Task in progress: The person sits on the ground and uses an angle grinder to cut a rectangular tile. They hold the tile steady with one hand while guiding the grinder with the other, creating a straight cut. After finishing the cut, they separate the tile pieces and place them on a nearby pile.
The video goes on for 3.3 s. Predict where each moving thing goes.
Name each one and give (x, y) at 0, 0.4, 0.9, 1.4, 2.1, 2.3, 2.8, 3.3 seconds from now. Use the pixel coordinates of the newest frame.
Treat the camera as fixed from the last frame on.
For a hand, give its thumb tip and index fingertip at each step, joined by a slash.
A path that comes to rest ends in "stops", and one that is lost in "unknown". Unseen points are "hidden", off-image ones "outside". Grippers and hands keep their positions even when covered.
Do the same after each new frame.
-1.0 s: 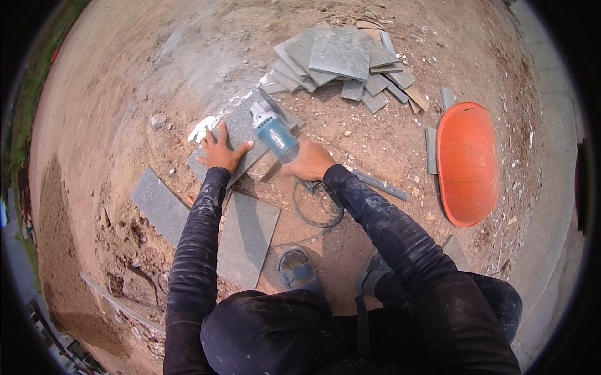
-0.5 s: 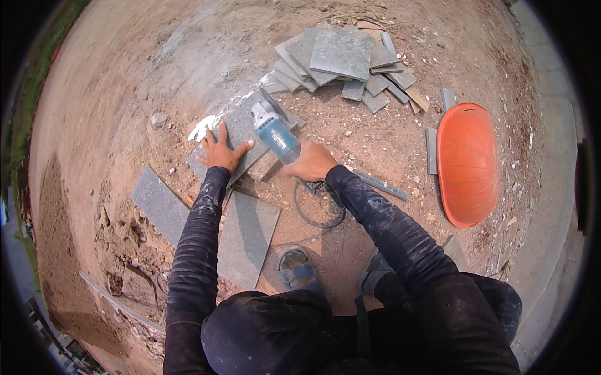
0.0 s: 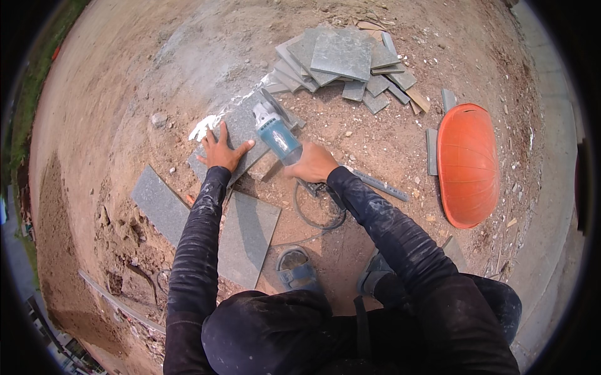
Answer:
right hand: (289, 174)/(303, 151) (289, 175)/(304, 152) (288, 177)/(306, 154) (289, 178)/(308, 156) (290, 181)/(308, 157) (290, 180)/(308, 158) (292, 181)/(309, 164) (292, 181)/(306, 156)

